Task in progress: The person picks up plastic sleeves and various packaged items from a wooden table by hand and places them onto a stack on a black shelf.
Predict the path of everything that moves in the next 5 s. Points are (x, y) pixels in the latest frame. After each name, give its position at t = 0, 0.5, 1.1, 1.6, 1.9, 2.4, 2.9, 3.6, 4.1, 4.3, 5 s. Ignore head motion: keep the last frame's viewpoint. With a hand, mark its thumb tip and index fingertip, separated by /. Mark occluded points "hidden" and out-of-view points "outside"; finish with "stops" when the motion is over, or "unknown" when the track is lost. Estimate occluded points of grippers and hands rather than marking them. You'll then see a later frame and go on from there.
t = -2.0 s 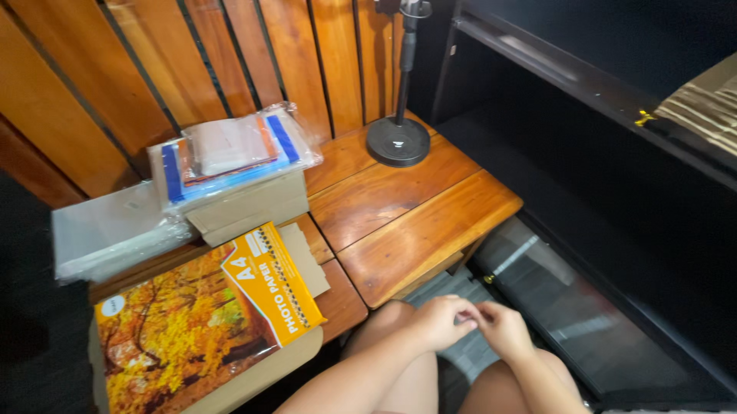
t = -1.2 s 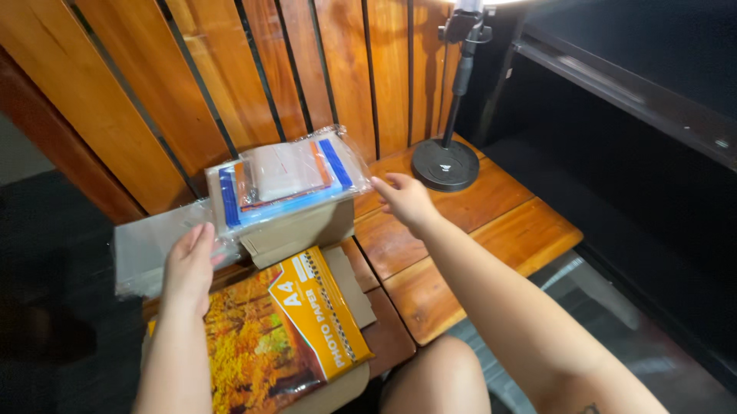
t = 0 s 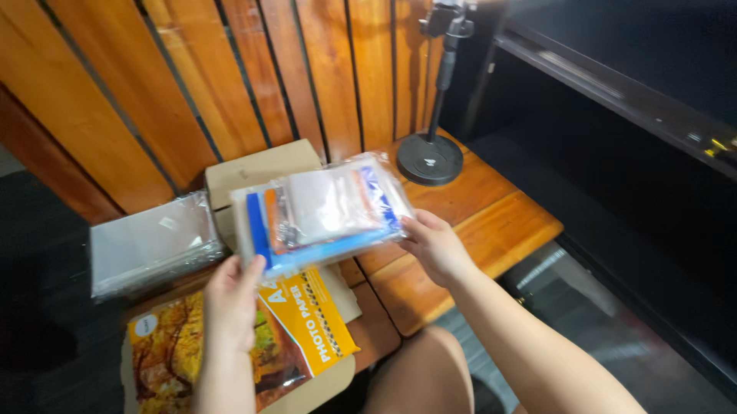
clear plastic sleeve pack with white label: (320, 220) (432, 242) (437, 249) (433, 250) (434, 247) (435, 247) (434, 247) (442, 247) stops
blue printed packet: (320, 216) (435, 239) (433, 249) (433, 250) (432, 248) (435, 248) (435, 242) (433, 244) (433, 230) stops
orange and purple Halloween bags: (320, 209) (436, 234) (435, 238) (437, 240) (436, 238) (440, 238) (441, 237) (439, 233) (439, 220) stops
small pack of clear bags: (325, 204) (440, 228) (434, 229) (435, 230) (435, 228) (437, 228) (439, 225) (432, 201) stops
left hand: (260, 258)/(261, 255) (386, 259)/(370, 250) (400, 281)/(370, 258) (396, 283)/(373, 263) (397, 280)/(373, 261) (401, 281)/(378, 259) (397, 269)/(388, 256) (405, 271)/(391, 254) (405, 250)/(391, 235) (398, 273)/(376, 253) (381, 267)/(368, 253)
right hand: (404, 218)/(394, 216) (504, 254)/(500, 252) (497, 271)/(519, 258) (499, 285)/(513, 270) (495, 278)/(506, 271) (500, 274)/(506, 256) (502, 273)/(501, 256) (500, 293)/(500, 273) (499, 311)/(506, 291) (509, 297)/(507, 289) (497, 292)/(508, 273)

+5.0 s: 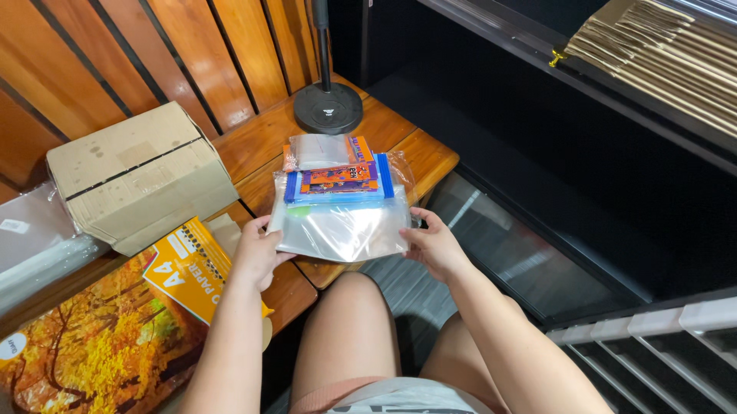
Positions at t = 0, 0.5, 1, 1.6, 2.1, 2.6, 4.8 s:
yellowish clear plastic sleeve bundle: (343, 228) (351, 237) (408, 240) outside outside outside hidden
left hand: (282, 230)/(270, 219) (285, 257)/(278, 231) (335, 285)/(321, 218) (666, 44)/outside outside outside (346, 307)/(315, 303)
right hand: (399, 232)/(411, 213) (413, 250)/(412, 232) (506, 273)/(502, 235) outside outside outside (483, 268)/(482, 263)

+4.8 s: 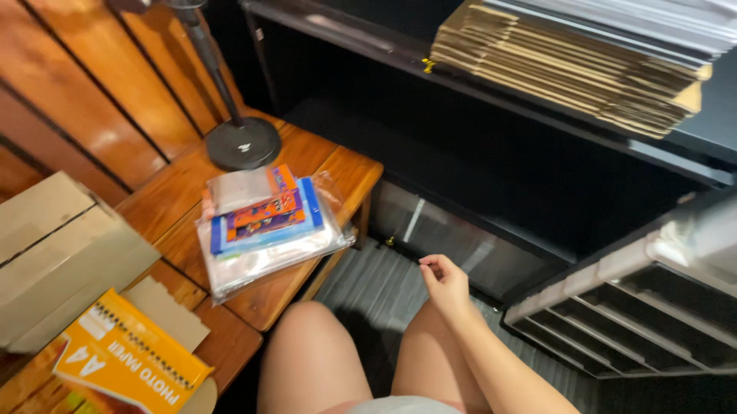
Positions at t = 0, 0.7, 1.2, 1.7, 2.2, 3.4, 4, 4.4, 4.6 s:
clear plastic sleeve pack with white label: (274, 241) (263, 236) (263, 236) (265, 238) (268, 246) (289, 279) (287, 280) (291, 282) (304, 290)
left hand: (203, 370)/(151, 380) (230, 285)/(209, 277) (230, 281)/(207, 273) (224, 273)/(209, 266) (227, 271)/(213, 270) (251, 321)/(229, 313) (251, 323)/(229, 307) (250, 328)/(232, 304) (258, 336)/(243, 307)
right hand: (424, 267)/(422, 263) (349, 238)/(347, 224) (332, 232)/(338, 224) (338, 221)/(337, 226) (340, 222)/(340, 226) (367, 270)/(368, 247) (357, 268)/(361, 250) (362, 276)/(353, 266) (377, 288)/(367, 277)

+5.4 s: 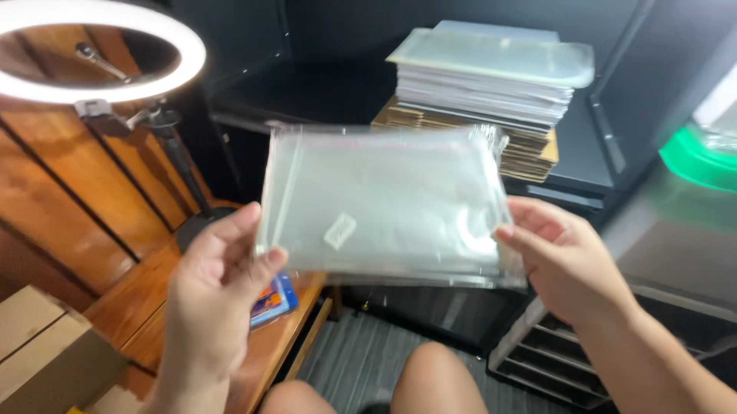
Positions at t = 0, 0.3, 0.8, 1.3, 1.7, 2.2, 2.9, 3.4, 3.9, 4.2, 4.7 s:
clear plastic sleeve pack with white label: (386, 205) (439, 75) (486, 24) (493, 31) (494, 45) (493, 46) (501, 54) hidden hidden hidden hidden
blue printed packet: (271, 299) (271, 299) (271, 299) (271, 299) (271, 299) (271, 299) (271, 299) (271, 299) (271, 299) (271, 299) (146, 298)
orange and purple Halloween bags: (264, 296) (264, 296) (264, 296) (264, 296) (264, 296) (264, 296) (264, 296) (264, 296) (264, 296) (264, 296) (135, 292)
left hand: (277, 254)/(255, 211) (314, 100)/(305, 72) (394, 25)/outside (409, 27)/(407, 10) (411, 44)/(411, 30) (405, 48)/(395, 36) (256, 314)/(245, 295) (201, 366)/(177, 359) (223, 360)/(191, 350) stops
right hand: (500, 231)/(483, 204) (567, 94)/(576, 64) (581, 24)/(582, 13) (577, 28)/(575, 24) (566, 47)/(564, 46) (587, 46)/(591, 32) (467, 203)/(466, 199) (341, 269)/(340, 263) (291, 326)/(286, 307) stops

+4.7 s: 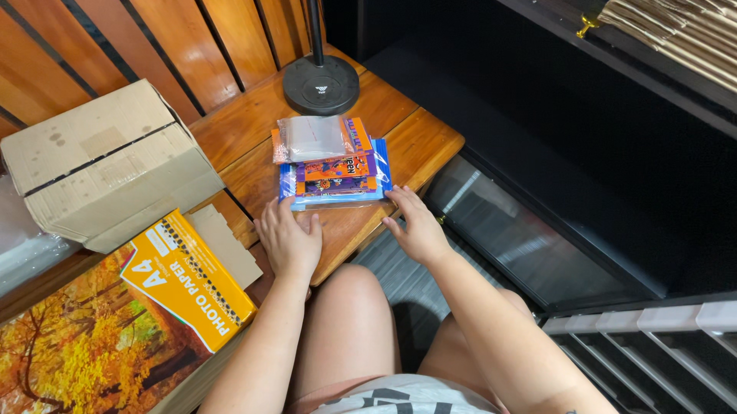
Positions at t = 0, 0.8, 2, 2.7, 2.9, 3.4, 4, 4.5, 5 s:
blue printed packet: (335, 176) (347, 192) (353, 198) (352, 197) (351, 197) (358, 195) (360, 187) (364, 234) (364, 259)
orange and purple Halloween bags: (330, 162) (339, 180) (343, 178) (338, 179) (340, 181) (349, 182) (354, 197) stops
small pack of clear bags: (312, 138) (319, 158) (278, 124) (271, 129) stops
left hand: (315, 218)/(291, 200) (334, 248)/(316, 227) (286, 152)/(281, 143) (328, 236)/(302, 210) (327, 247)/(310, 220) (313, 230)/(310, 217) (302, 208)/(296, 197) (307, 254)/(304, 242) (314, 308)/(296, 281)
right hand: (384, 220)/(386, 192) (399, 218)/(404, 205) (408, 216)/(413, 202) (400, 226)/(407, 196) (403, 220)/(402, 200) (416, 200)/(414, 189) (422, 180)/(427, 160) (438, 218)/(435, 209) (430, 274)/(433, 258)

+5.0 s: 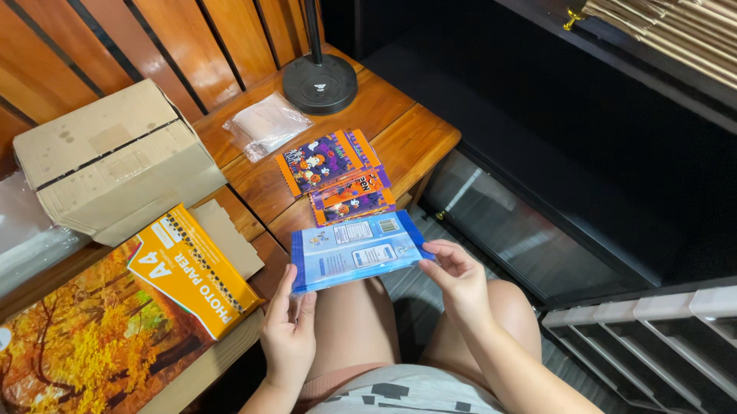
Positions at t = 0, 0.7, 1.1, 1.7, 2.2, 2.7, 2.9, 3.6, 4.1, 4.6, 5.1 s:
blue printed packet: (359, 250) (372, 262) (512, 143) outside outside outside outside outside outside hidden hidden
orange and purple Halloween bags: (336, 177) (336, 177) (336, 177) (336, 177) (336, 177) (336, 177) (336, 177) (336, 177) (336, 177) (336, 177) (301, 178)
left hand: (310, 296)/(293, 270) (326, 319)/(312, 303) (409, 249)/(393, 230) outside outside outside outside outside (380, 110)/(367, 87) (333, 200)/(300, 175) (350, 231)/(304, 175)
right hand: (423, 263)/(427, 247) (445, 299)/(451, 278) (655, 254)/(704, 216) outside outside outside outside unknown

